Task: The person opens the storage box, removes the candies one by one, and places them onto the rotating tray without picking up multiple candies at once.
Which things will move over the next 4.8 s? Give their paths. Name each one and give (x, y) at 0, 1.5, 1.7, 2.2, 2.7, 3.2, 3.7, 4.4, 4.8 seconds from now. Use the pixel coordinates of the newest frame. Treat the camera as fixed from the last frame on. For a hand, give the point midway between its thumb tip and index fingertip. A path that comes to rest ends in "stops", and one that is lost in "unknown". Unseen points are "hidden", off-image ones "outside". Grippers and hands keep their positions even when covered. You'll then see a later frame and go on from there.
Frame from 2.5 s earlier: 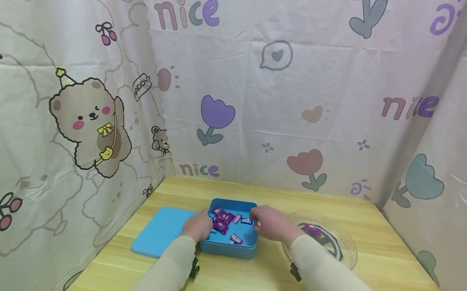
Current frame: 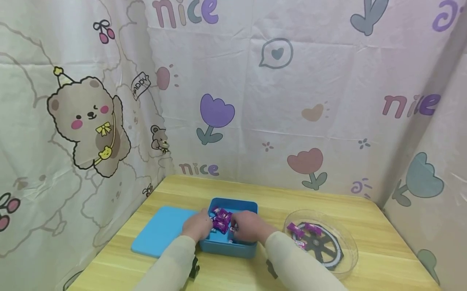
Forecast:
pink candy with white label: (234, 228) hidden hidden hidden hidden (312, 242) stops
blue candy with white label: hidden (231, 241) (231, 241) (231, 241) (231, 241) (231, 241) (231, 241) (230, 240) (235, 230)
right hand: (229, 233) (309, 243) (309, 243) (292, 232) (250, 228) (229, 239) (226, 244) (229, 243) (234, 235)

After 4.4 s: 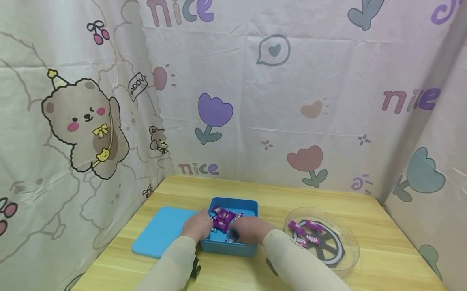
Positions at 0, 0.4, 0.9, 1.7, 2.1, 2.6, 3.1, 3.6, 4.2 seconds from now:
blue candy with white label: (231, 240) (235, 230) (269, 216) (313, 229) (313, 234) stops
right hand: (229, 243) (235, 234) (271, 222) (316, 237) (317, 239) (311, 232) (282, 219) (247, 216) (238, 222)

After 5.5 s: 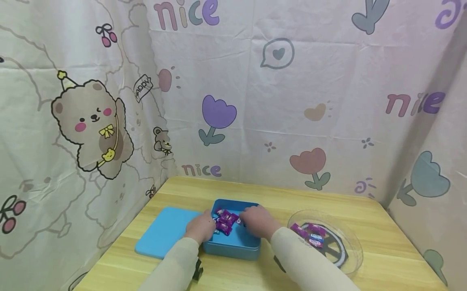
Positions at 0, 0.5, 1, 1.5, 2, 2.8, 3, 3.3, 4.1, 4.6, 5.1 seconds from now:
blue candy with white label: hidden (262, 212) (291, 211) (298, 220) (299, 222) stops
right hand: (239, 226) (259, 216) (290, 216) (296, 222) (292, 217) (243, 218) (238, 221) (234, 222) (234, 228) stops

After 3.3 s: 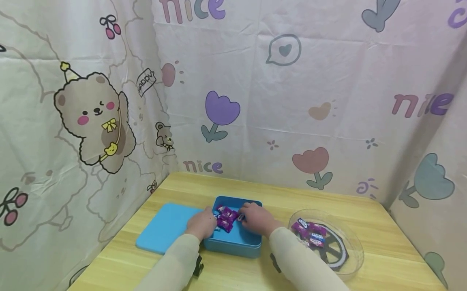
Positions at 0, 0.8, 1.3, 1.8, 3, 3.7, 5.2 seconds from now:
pink candy with white label: (242, 217) (242, 222) (242, 223) (241, 221) (305, 208) hidden (310, 221)
right hand: (236, 220) (236, 226) (235, 228) (236, 224) (302, 212) (305, 222) (229, 224)

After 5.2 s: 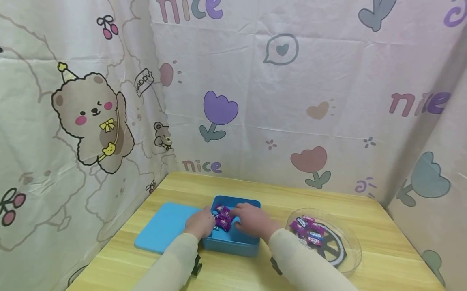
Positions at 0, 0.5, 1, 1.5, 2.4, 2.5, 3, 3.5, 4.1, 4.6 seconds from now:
purple wrapped candy: (223, 224) (223, 225) (224, 228) (232, 228) (283, 208) (290, 208) (318, 220) (320, 223) (322, 224) (324, 224)
right hand: (227, 223) (215, 229) (218, 235) (225, 232) (280, 212) (289, 213) (319, 222) (319, 224) (301, 212) (250, 210)

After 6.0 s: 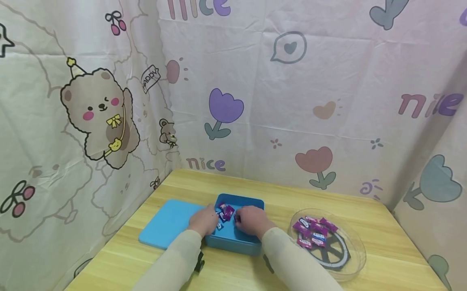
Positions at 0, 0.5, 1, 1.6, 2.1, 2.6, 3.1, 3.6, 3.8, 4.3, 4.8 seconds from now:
purple wrapped candy: (238, 218) (239, 221) (241, 217) (270, 208) (311, 215) (332, 231) (333, 234) (337, 237) stops
right hand: (232, 225) (235, 228) (235, 222) (264, 212) (308, 220) (330, 235) (329, 238) (295, 227) (279, 223) (244, 224) (231, 238)

